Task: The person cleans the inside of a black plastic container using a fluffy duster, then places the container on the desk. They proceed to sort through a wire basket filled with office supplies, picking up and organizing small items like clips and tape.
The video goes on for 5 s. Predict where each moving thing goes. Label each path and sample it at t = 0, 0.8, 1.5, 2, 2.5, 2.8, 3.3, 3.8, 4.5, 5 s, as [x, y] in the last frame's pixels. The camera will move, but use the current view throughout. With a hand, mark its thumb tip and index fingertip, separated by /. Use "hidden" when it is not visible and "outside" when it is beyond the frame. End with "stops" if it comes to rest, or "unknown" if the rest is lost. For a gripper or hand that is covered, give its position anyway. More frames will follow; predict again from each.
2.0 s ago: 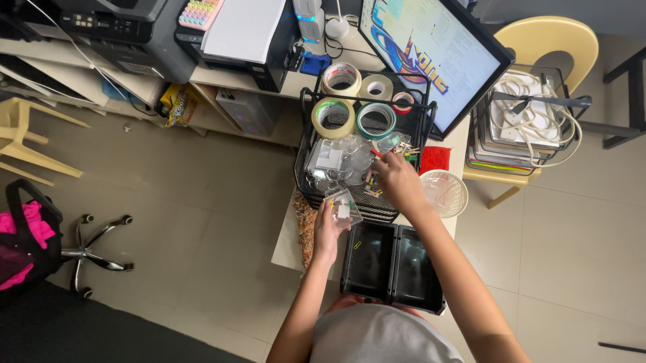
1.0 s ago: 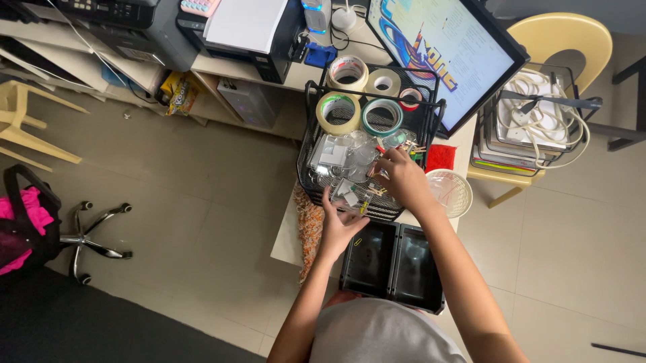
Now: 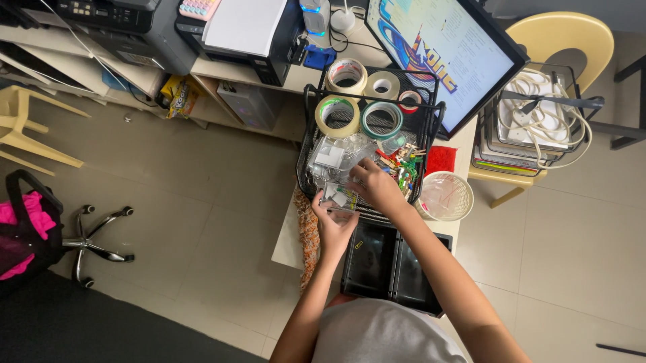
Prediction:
small clear plastic box: [340, 198] [348, 200] [350, 197] [360, 193] [365, 195] stops
left hand: [356, 213]/[324, 192] [365, 218]/[332, 194] [369, 211]/[334, 193] [377, 208]/[342, 187] [380, 218]/[340, 188] [376, 219]/[356, 186] [374, 215]/[374, 185] [375, 213]/[379, 181] [390, 173]/[388, 155] [385, 165]/[390, 152]
right hand: [348, 187]/[354, 177] [373, 198]/[366, 187] [373, 196]/[365, 179] [380, 180]/[379, 170] [409, 191]/[409, 179] [397, 200]/[396, 179] [390, 185]/[391, 167] [406, 166]/[405, 155] [395, 176]/[394, 154] [404, 165]/[403, 147]

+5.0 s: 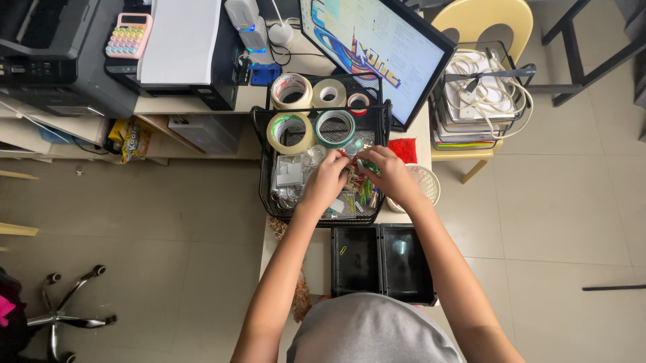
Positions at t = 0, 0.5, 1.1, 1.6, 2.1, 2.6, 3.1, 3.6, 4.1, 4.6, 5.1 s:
left hand: [346, 174]/[349, 161] [347, 170]/[347, 160] [328, 148]/[338, 143] [341, 153]/[343, 146] [345, 145]/[340, 143] [328, 146]/[334, 143] [340, 153]/[342, 151] [330, 141]/[345, 143] [327, 146]/[334, 142] stops
right hand: [363, 171]/[358, 155] [364, 162]/[357, 149] [348, 152]/[345, 139] [364, 159]/[354, 153] [358, 166]/[355, 158] [360, 170]/[350, 160] [359, 166]/[354, 159] [348, 154]/[346, 143] [374, 150]/[372, 142] [370, 151]/[374, 148] [377, 171]/[365, 158]

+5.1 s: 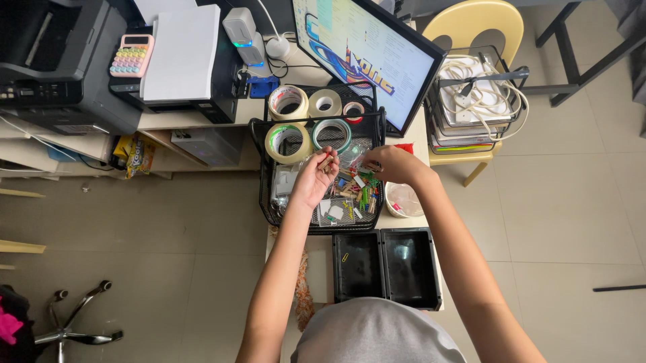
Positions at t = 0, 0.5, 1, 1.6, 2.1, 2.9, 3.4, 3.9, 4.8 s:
bunch of small red and wooden clothespins: [327, 163] [327, 164] [336, 159] [335, 149] [330, 159] [333, 157] [338, 174] [342, 270] [400, 263]
left hand: [323, 154]/[330, 150] [324, 155]/[330, 151] [329, 141]/[343, 141] [330, 139]/[337, 139] [331, 142]/[338, 142] [343, 156]/[344, 151] [336, 161]/[344, 158] [340, 258]/[347, 256] [404, 263]/[401, 259]
right hand: [374, 176]/[362, 163] [364, 166]/[359, 157] [344, 160]/[336, 144] [376, 166]/[371, 161] [365, 178]/[366, 175] [355, 175]/[353, 168] [351, 174]/[349, 168] [358, 273]/[354, 267] [420, 280]/[419, 266]

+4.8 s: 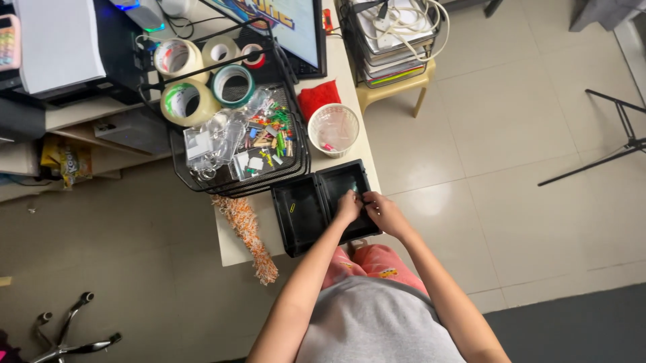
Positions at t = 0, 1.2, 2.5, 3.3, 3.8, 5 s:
left hand: [360, 198]/[358, 196] [264, 126]/[265, 115] [269, 118]/[270, 112] [262, 114]/[267, 112] [258, 109]/[255, 106] [286, 127]/[280, 114]
right hand: [368, 206]/[365, 194] [280, 113]/[279, 111] [281, 110]/[284, 103] [283, 118]/[280, 112] [283, 120]/[276, 120] [287, 127]/[286, 110]

